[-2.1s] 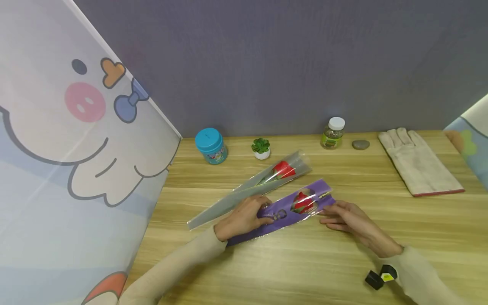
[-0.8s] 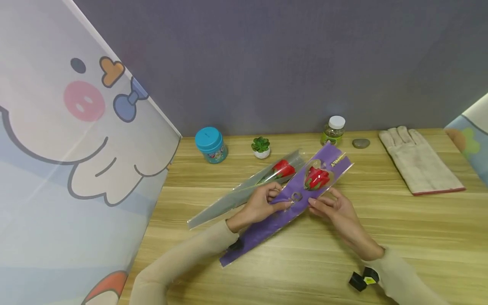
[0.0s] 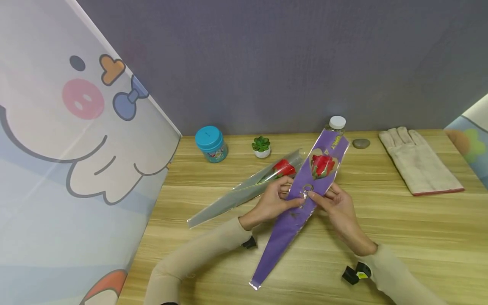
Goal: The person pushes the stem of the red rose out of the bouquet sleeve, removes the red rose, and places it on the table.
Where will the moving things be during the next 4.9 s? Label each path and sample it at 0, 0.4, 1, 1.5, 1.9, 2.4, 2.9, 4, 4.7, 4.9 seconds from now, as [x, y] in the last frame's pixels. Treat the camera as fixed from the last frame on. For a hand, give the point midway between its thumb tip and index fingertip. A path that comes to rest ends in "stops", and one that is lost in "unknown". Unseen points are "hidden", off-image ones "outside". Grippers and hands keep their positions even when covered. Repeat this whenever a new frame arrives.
purple bouquet sleeve: [307, 191] [312, 185] [330, 163] [341, 152] [349, 148] [347, 149] [345, 150] [346, 149] [348, 149] [351, 147]
long-stemmed red rose: [323, 165] [331, 156] [353, 128] [369, 116] [380, 111] [378, 112] [374, 112] [371, 112] [375, 113] [377, 111]
left hand: [305, 200] [303, 204] [302, 211] [300, 218] [297, 217] stops
right hand: [315, 188] [324, 179] [346, 151] [360, 138] [369, 135] [366, 139] [362, 142] [351, 151] stops

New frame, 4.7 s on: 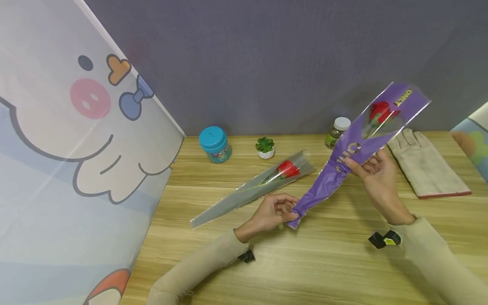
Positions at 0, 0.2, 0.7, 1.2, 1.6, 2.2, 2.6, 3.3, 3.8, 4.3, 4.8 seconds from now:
purple bouquet sleeve: [354, 150] [356, 148] [357, 148] [357, 148] [355, 148] [353, 149] [349, 150] [344, 151] stops
long-stemmed red rose: [381, 114] [383, 112] [391, 109] [393, 108] [390, 108] [387, 109] [381, 110] [372, 109] stops
right hand: [358, 153] [359, 152] [364, 148] [365, 147] [365, 149] [363, 149] [360, 151] [350, 155] stops

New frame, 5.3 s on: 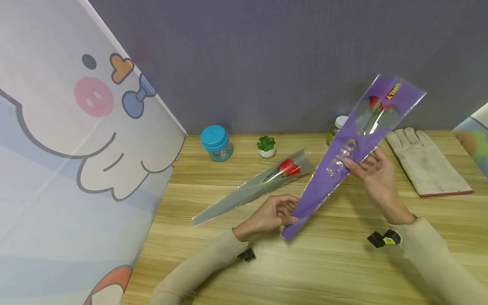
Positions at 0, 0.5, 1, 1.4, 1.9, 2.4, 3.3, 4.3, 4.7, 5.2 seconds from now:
purple bouquet sleeve: [347, 150] [350, 149] [348, 151] [347, 149] [347, 149] [338, 159] [331, 167] [331, 168] [340, 162] [343, 160]
long-stemmed red rose: [379, 104] [386, 103] [385, 103] [384, 103] [383, 103] [377, 94] [375, 93] [378, 86] [396, 77] [402, 71]
left hand: [302, 217] [302, 211] [306, 210] [304, 208] [305, 208] [307, 207] [309, 207] [310, 212] [308, 217] [305, 218]
right hand: [356, 153] [359, 151] [357, 152] [353, 154] [353, 156] [342, 165] [334, 176] [336, 175] [347, 168] [352, 165]

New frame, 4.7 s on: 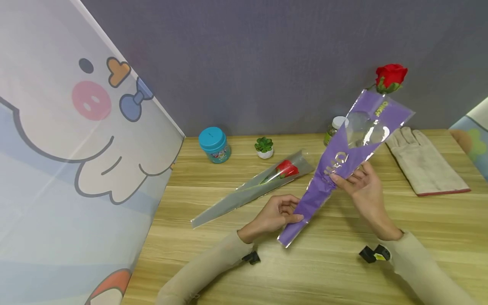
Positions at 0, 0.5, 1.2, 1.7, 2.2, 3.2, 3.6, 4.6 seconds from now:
purple bouquet sleeve: [337, 162] [340, 161] [332, 165] [331, 167] [324, 173] [328, 172] [330, 171] [324, 175]
long-stemmed red rose: [390, 78] [396, 72] [382, 78] [381, 80] [369, 87] [388, 95] [394, 90] [389, 100]
left hand: [306, 217] [303, 218] [312, 206] [313, 204] [313, 206] [312, 209] [308, 208] [314, 204]
right hand: [344, 169] [349, 165] [339, 170] [337, 172] [330, 180] [334, 178] [337, 176] [331, 181]

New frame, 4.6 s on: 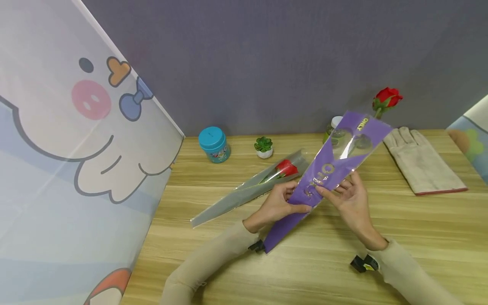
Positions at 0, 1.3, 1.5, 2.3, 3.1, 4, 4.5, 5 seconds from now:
purple bouquet sleeve: [323, 175] [313, 173] [314, 175] [318, 192] [316, 191] [306, 200] [294, 202] [294, 203]
long-stemmed red rose: [387, 99] [364, 97] [366, 103] [384, 126] [402, 122] [450, 105] hidden hidden
left hand: [313, 203] [306, 203] [303, 205] [302, 217] [295, 206] [281, 213] [275, 212] [273, 210]
right hand: [330, 180] [376, 151] [387, 137] [379, 145] [392, 140] [432, 127] unknown

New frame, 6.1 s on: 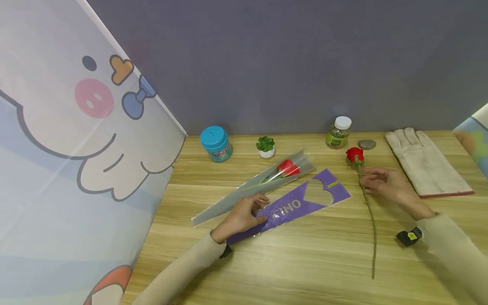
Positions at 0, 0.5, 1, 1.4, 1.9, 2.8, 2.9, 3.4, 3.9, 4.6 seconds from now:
red rose in clear gray sleeve: [258, 185] [258, 185] [258, 185] [258, 185] [258, 185] [259, 184] [259, 184] [263, 181] [276, 181] [298, 187]
left hand: [268, 214] [266, 212] [257, 199] [251, 186] [249, 186] [251, 188] [251, 189] [252, 187] [269, 186] [294, 191]
right hand: [367, 179] [363, 181] [368, 176] [340, 176] [304, 186] [288, 186] [288, 186] [291, 185] [297, 175] [315, 171]

